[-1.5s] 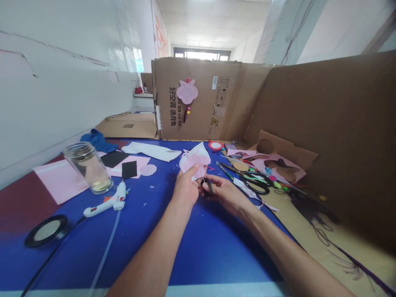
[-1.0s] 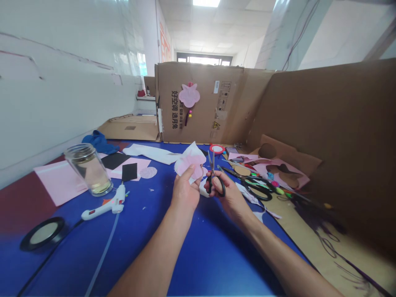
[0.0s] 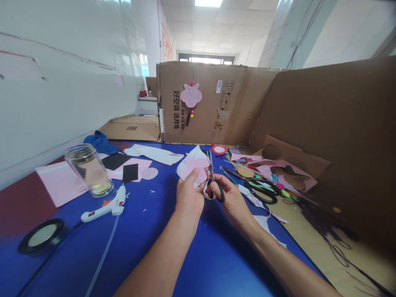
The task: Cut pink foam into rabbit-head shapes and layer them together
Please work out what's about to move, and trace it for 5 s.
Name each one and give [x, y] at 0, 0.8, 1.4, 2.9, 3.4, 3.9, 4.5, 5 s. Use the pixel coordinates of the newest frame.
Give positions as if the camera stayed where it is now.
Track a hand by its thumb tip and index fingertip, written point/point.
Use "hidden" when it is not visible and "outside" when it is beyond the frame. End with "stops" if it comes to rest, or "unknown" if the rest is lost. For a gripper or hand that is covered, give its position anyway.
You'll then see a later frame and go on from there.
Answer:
pink foam cutout with white backing sheet: [194, 167] [194, 167] [193, 166] [192, 165] [191, 164] [190, 163] [188, 162] [186, 163]
left hand: [200, 169]/[195, 164] [200, 169]/[196, 164] [199, 168]/[194, 162] [198, 166]/[191, 159] [197, 166]/[190, 159] [197, 165]/[190, 159] [195, 164]/[188, 159] [192, 165]/[187, 160]

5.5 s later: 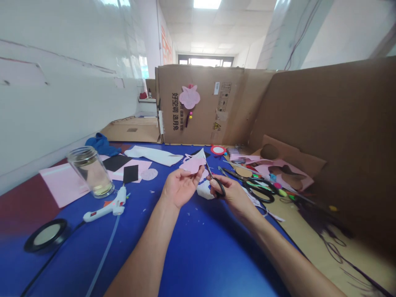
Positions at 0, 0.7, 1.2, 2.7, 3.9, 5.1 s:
black-handled scissors: [211, 176] [206, 181] [205, 181] [203, 182] [207, 183] [210, 182]
pink foam cutout with white backing sheet: [194, 163] [186, 166] [183, 165] [185, 167] [186, 166] [186, 163]
left hand: [191, 174]/[195, 161] [196, 166]/[192, 166] [189, 166]/[189, 165] [192, 169]/[191, 168] [192, 167]/[190, 167] [194, 166]/[191, 165]
right hand: [210, 181]/[205, 181] [201, 188]/[200, 183] [201, 189]/[200, 185] [201, 189]/[199, 191] [203, 190]/[200, 187] [208, 192]/[204, 190]

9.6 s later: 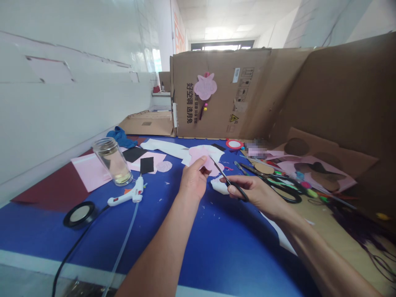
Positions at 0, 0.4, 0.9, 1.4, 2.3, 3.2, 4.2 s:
black-handled scissors: [226, 177] [227, 178] [226, 177] [226, 178] [237, 181] [241, 187] [239, 183]
pink foam cutout with white backing sheet: [201, 158] [202, 158] [201, 158] [201, 159] [207, 167] [208, 173] [209, 169]
left hand: [208, 157]/[204, 155] [208, 157]/[205, 155] [207, 157]/[204, 156] [208, 158]/[203, 156] [208, 160]/[206, 158] [214, 169]/[210, 163] [216, 162]/[213, 158]
right hand: [225, 188]/[218, 183] [226, 187]/[218, 182] [225, 187]/[218, 182] [225, 187]/[219, 184] [240, 194]/[231, 191] [244, 198]/[233, 195] [242, 196]/[230, 189]

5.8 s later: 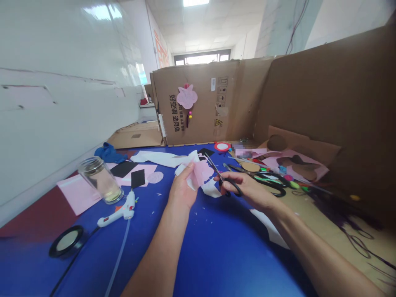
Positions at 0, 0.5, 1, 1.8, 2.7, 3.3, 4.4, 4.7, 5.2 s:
black-handled scissors: [220, 176] [217, 184] [221, 185] [224, 185] [223, 184] [223, 184] [222, 184] [221, 187] [221, 187]
pink foam cutout with white backing sheet: [197, 170] [196, 172] [196, 173] [201, 176] [203, 177] [203, 176] [202, 176] stops
left hand: [196, 162]/[194, 158] [199, 163]/[195, 157] [201, 165]/[197, 160] [207, 171]/[203, 166] [209, 172]/[203, 162] [209, 172]/[203, 163] [207, 171]/[201, 163] [206, 172]/[200, 169] [205, 174]/[202, 170]
right hand: [222, 184]/[216, 182] [220, 190]/[211, 188] [228, 193]/[216, 191] [229, 196]/[220, 193] [226, 194]/[220, 194] [225, 193]/[218, 193] [223, 193]/[216, 192] [219, 195]/[214, 190] [220, 196]/[214, 192]

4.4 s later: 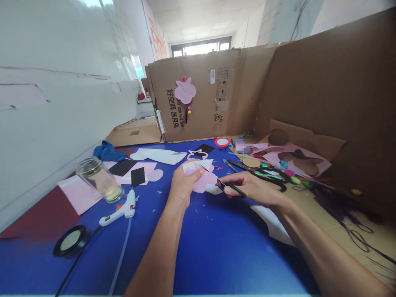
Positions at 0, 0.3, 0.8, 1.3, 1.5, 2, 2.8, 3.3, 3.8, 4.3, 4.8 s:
pink foam cutout with white backing sheet: [201, 175] [199, 176] [199, 177] [200, 177] [200, 178] [199, 177] [200, 173] [202, 176] [205, 182] [205, 182] [208, 180]
left hand: [207, 169]/[200, 161] [206, 171]/[199, 167] [204, 172]/[202, 168] [205, 172]/[202, 169] [205, 173]/[202, 169] [204, 171]/[201, 168] [201, 166]/[200, 165] [203, 168]/[203, 167] [205, 175]/[203, 175] stops
right hand: [222, 192]/[216, 191] [219, 194]/[214, 188] [220, 194]/[213, 189] [221, 194]/[215, 191] [221, 195]/[214, 192] [220, 193]/[212, 188] [215, 190]/[208, 186] [217, 190]/[210, 186] [224, 196]/[221, 198] [223, 195]/[215, 193] [219, 192]/[210, 187]

